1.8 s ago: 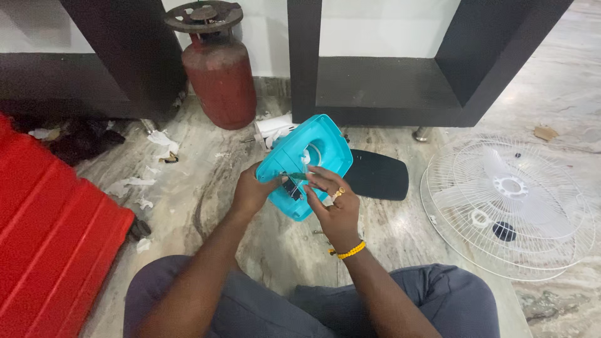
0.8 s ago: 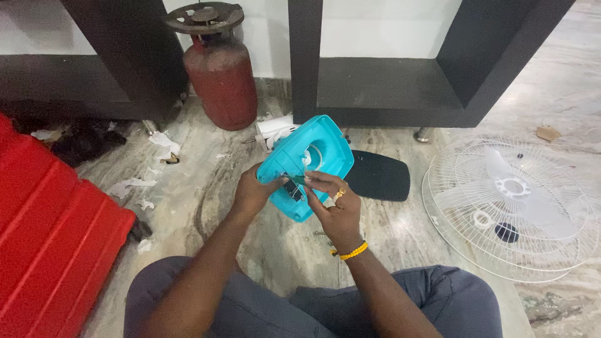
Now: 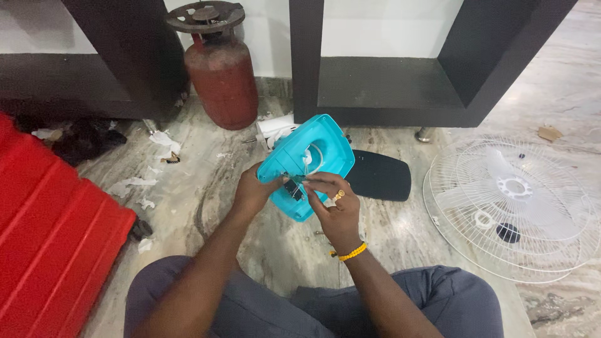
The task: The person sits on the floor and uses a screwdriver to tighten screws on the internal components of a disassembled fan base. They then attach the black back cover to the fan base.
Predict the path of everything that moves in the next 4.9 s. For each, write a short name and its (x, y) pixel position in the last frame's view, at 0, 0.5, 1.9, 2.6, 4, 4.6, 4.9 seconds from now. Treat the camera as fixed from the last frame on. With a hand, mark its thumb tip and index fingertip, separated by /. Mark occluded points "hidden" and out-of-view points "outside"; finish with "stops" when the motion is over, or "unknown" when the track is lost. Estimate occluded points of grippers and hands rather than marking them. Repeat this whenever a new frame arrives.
turquoise fan base: (306, 165) (305, 166) (304, 161) (300, 166) (314, 178) (313, 171) (296, 154)
green-handled screwdriver: (299, 179) (309, 178) (322, 175) (363, 199) hidden hidden (329, 202)
left hand: (285, 181)/(279, 171) (286, 180)/(284, 168) (283, 178)/(277, 168) (276, 182)/(271, 168) (292, 195)/(286, 178) (290, 187)/(285, 173) (272, 167)/(264, 154)
right hand: (307, 191)/(306, 183) (300, 171)/(301, 166) (301, 175)/(302, 169) (353, 201)/(352, 197) (368, 217)/(365, 213) (365, 188)/(356, 188) (314, 199)/(318, 194)

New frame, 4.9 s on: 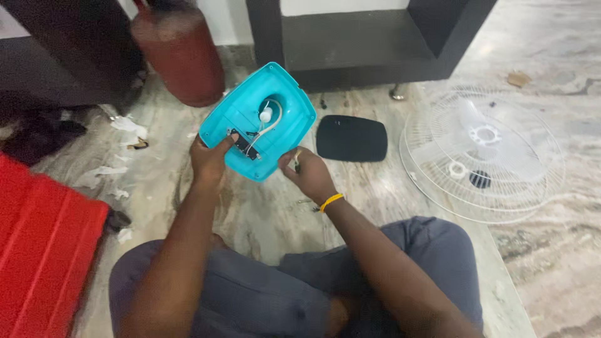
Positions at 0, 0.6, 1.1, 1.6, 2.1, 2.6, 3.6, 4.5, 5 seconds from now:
green-handled screwdriver: (297, 167) (275, 173) (294, 161) (298, 151) (285, 153) (283, 153) (274, 152) (272, 156) (271, 158)
left hand: (234, 137)/(225, 124) (252, 149)/(236, 135) (253, 148)/(243, 137) (251, 146)/(246, 137) (258, 152)/(248, 137) (258, 152)/(250, 140) (255, 152)/(250, 143) (250, 145)/(247, 138) (251, 145)/(247, 139)
right hand: (281, 166)/(285, 160) (269, 180)/(254, 173) (291, 179)/(273, 161) (295, 154)/(299, 144) (287, 157)/(290, 149) (284, 158)/(289, 150) (276, 161)/(277, 140) (275, 165)/(278, 149) (274, 166)/(276, 157)

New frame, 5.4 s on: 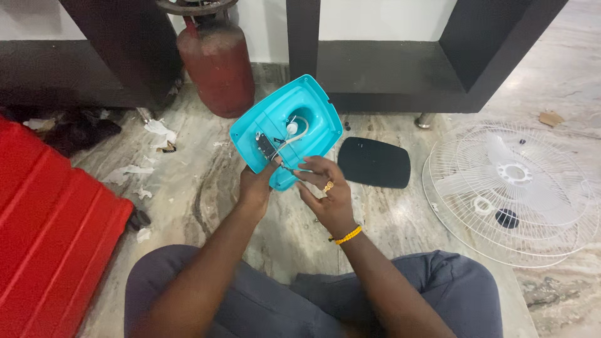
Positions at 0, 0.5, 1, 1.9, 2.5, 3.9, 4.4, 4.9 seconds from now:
right hand: (297, 188)/(308, 164) (298, 185)/(298, 172) (303, 182)/(302, 172) (300, 182)/(301, 175) (299, 183)/(299, 176) (306, 178)/(303, 172) (310, 175)/(309, 168) (311, 174)/(311, 168)

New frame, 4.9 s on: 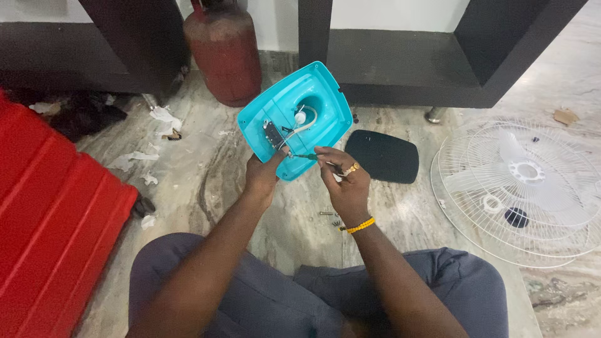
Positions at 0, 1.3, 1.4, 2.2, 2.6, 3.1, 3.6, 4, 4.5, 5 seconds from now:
turquoise fan base: (295, 120) (299, 122) (297, 122) (295, 122) (295, 121) (298, 122) (297, 123) (297, 123) (296, 123) (281, 128)
green-handled screwdriver: (313, 157) (312, 164) (339, 151) hidden hidden (406, 202) (405, 206) (406, 205) (384, 198) (359, 191)
left hand: (285, 149)/(281, 144) (289, 153)/(286, 147) (289, 153)/(284, 146) (287, 152)/(282, 145) (288, 152)/(284, 144) (288, 151)/(284, 145) (288, 152)/(284, 144) (289, 155)/(285, 148) (289, 156)/(284, 148) (266, 144)/(259, 143)
right hand: (320, 164)/(320, 158) (299, 164)/(299, 159) (310, 158)/(309, 154) (371, 190)/(372, 190) (372, 193)/(371, 189) (372, 194)/(369, 192) (369, 192)/(368, 190) (370, 189)/(370, 189) (372, 180)/(375, 179) (348, 152)/(346, 148)

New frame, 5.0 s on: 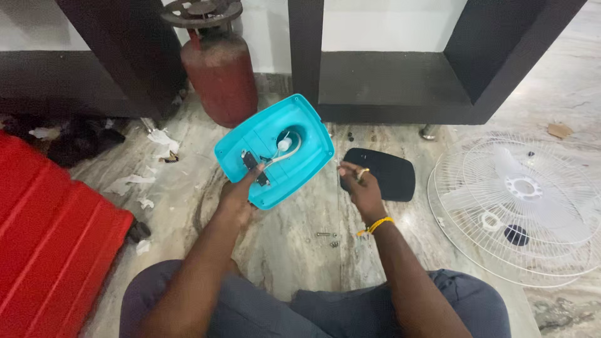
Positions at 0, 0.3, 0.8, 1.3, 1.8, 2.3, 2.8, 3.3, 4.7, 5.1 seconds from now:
turquoise fan base: (275, 151) (273, 152) (272, 154) (284, 154) (293, 158) (294, 158) (292, 158) (294, 157) stops
green-handled screwdriver: (354, 211) (335, 207) (330, 213) (330, 215) (343, 178) (294, 192) (292, 196) (297, 195) stops
left hand: (261, 167)/(254, 166) (259, 168)/(249, 163) (250, 161)/(241, 153) (262, 168)/(255, 158) (272, 173)/(264, 161) (274, 174)/(267, 166) (266, 164)/(260, 159) (267, 162)/(261, 156) stops
right hand: (342, 173)/(340, 168) (316, 173)/(318, 159) (309, 179)/(307, 170) (311, 179)/(314, 167) (329, 171)/(347, 158) (278, 196)/(291, 182) (279, 196)/(285, 181) (289, 196)/(289, 181) (289, 195)/(292, 185) (290, 196)/(294, 186)

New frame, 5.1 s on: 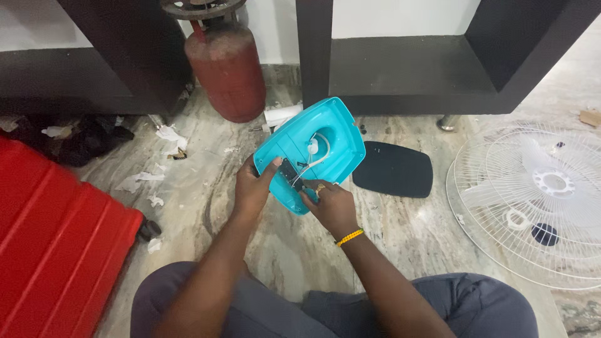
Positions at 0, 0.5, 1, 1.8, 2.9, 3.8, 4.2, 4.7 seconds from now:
green-handled screwdriver: (313, 195) (313, 195) (315, 196) (316, 197) (315, 196) (389, 212) (416, 217) (412, 221)
left hand: (278, 160)/(274, 153) (275, 160)/(272, 154) (274, 158)/(269, 152) (273, 158)/(269, 152) (281, 164)/(274, 154) (276, 168)/(269, 152) (284, 171)/(275, 154) (283, 172)/(273, 156)
right hand: (301, 195)/(305, 184) (301, 196)/(302, 179) (301, 195)/(302, 183) (301, 196)/(301, 183) (301, 197)/(303, 185) (382, 196)/(384, 193) (374, 204)/(375, 200) (374, 205)/(373, 205)

